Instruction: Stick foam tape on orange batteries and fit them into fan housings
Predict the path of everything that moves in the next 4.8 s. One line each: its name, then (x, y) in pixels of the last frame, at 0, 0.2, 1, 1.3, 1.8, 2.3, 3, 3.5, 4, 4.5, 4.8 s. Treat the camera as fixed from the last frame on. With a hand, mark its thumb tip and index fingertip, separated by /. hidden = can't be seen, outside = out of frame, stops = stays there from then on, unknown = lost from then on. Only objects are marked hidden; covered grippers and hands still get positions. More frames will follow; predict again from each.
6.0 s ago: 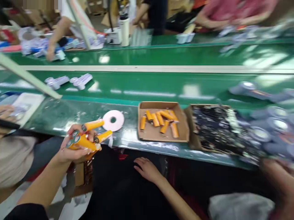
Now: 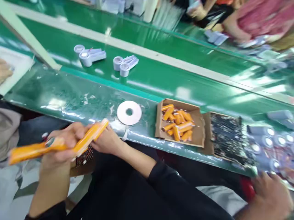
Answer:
white foam tape roll: (129, 112) (129, 112) (128, 110) (139, 116) (142, 115) (165, 141) (162, 137) (138, 132) (126, 122) stops
handful of orange batteries: (62, 144) (176, 107) hidden hidden hidden hidden hidden hidden hidden hidden hidden
orange battery: hidden hidden hidden hidden hidden (224, 136) (205, 148) (274, 145) (235, 104) (206, 75) (169, 77)
lavender fan housing: (129, 67) (129, 67) (129, 67) (129, 67) (129, 67) (129, 67) (129, 67) (129, 67) (153, 69) (156, 81) (161, 82)
left hand: (96, 142)/(100, 136) (189, 123)/(185, 116) (119, 126)/(125, 111) (128, 127)/(133, 118) (135, 128)/(138, 118) (144, 152)/(157, 141) (142, 141)/(154, 140) (132, 142)/(135, 134) (158, 80)/(154, 77) (159, 80)/(159, 82) (161, 76)/(161, 78)
right hand: (90, 142)/(88, 134) (114, 154)/(114, 145) (196, 146)/(192, 142) (142, 151)/(139, 143) (194, 128)/(191, 120) (218, 141)/(230, 139) (175, 150)/(169, 139) (259, 141)/(248, 130) unknown

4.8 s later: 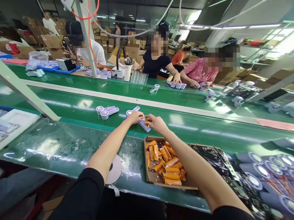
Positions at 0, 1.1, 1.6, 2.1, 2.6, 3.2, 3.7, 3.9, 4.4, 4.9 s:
white foam tape roll: (113, 169) (107, 173) (110, 161) (130, 168) (134, 172) (138, 175) (137, 165) (134, 163) (137, 162) (135, 171)
orange battery: (147, 120) hidden (198, 156) stops
orange battery: hidden hidden hidden (151, 145) (189, 150) (167, 164) (161, 167) (152, 171) (160, 167) (168, 174)
lavender fan housing: (143, 123) (161, 125) (194, 150) stops
left hand: (142, 118)/(143, 119) (105, 186)/(108, 171) (115, 170)/(111, 163) (129, 176)/(128, 168) (124, 180)/(132, 172) (130, 184)/(137, 177) (127, 175)/(140, 172) (127, 173)/(136, 167) (130, 174)/(140, 169) (146, 189)/(141, 175)
right hand: (145, 122)/(144, 118) (153, 130)/(152, 127) outside (155, 148)/(155, 143) (192, 157)/(192, 152) (177, 181)/(177, 177) (157, 181)/(153, 168) (153, 176)/(149, 162) (156, 172)/(153, 159) (167, 178)/(164, 164)

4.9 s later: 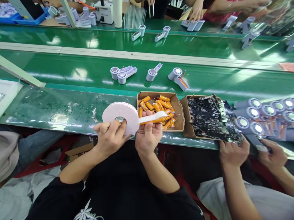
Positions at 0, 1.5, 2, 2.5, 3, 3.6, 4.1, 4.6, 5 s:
white foam tape roll: (120, 119) (96, 119) (96, 119) (96, 119) (96, 119) (96, 119) (96, 119) (91, 118) (94, 117)
orange battery: (154, 120) (164, 129) (142, 77) (97, 71) (104, 79) (116, 71) stops
lavender fan housing: (153, 72) (167, 62) (111, 79) (112, 84) (114, 84) (122, 77) stops
lavender fan housing: (119, 71) (119, 71) (119, 71) (119, 71) (119, 71) (134, 73) (120, 85) (117, 104) (117, 104)
lavender fan housing: (126, 75) (126, 75) (126, 75) (126, 75) (126, 75) (140, 80) (136, 78) (127, 102) (127, 102)
left hand: (131, 131)/(127, 121) (172, 76)/(167, 70) (110, 81)/(110, 82) (112, 75)/(113, 79) (114, 74)/(116, 79) (108, 74)/(110, 69) (105, 101)/(106, 93) (93, 129)/(93, 123) (104, 127)/(98, 121)
right hand: (150, 120)/(150, 111) (157, 139)/(155, 127) (146, 100)/(149, 88) (113, 81)/(111, 77) (112, 88)/(114, 83) (130, 76)/(133, 67) (120, 94)/(119, 79) (107, 127)/(111, 120) (125, 160)/(131, 157)

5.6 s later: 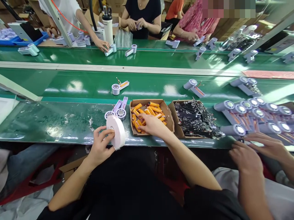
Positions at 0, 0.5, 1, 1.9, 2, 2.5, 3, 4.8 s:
white foam tape roll: (116, 131) (121, 132) (118, 131) (119, 134) (121, 142) (83, 131) stops
orange battery: hidden (142, 116) (135, 129) (142, 127) (147, 119) (150, 113) (145, 117) (123, 83)
lavender fan housing: (112, 112) (112, 112) (112, 112) (112, 112) (112, 112) (114, 110) (107, 90) (115, 92)
left hand: (113, 140)/(116, 135) (116, 140)/(122, 136) (114, 138)/(122, 134) (127, 146)/(125, 137) (120, 151)/(121, 143) (115, 123)/(114, 112) (105, 95)/(108, 94) (117, 92)/(121, 92)
right hand: (139, 127)/(137, 118) (141, 119)/(140, 113) (131, 135)/(130, 122) (139, 125)/(146, 113) (150, 118)/(158, 108) (145, 116)/(153, 106) (142, 119)/(146, 111) (120, 85)/(124, 78)

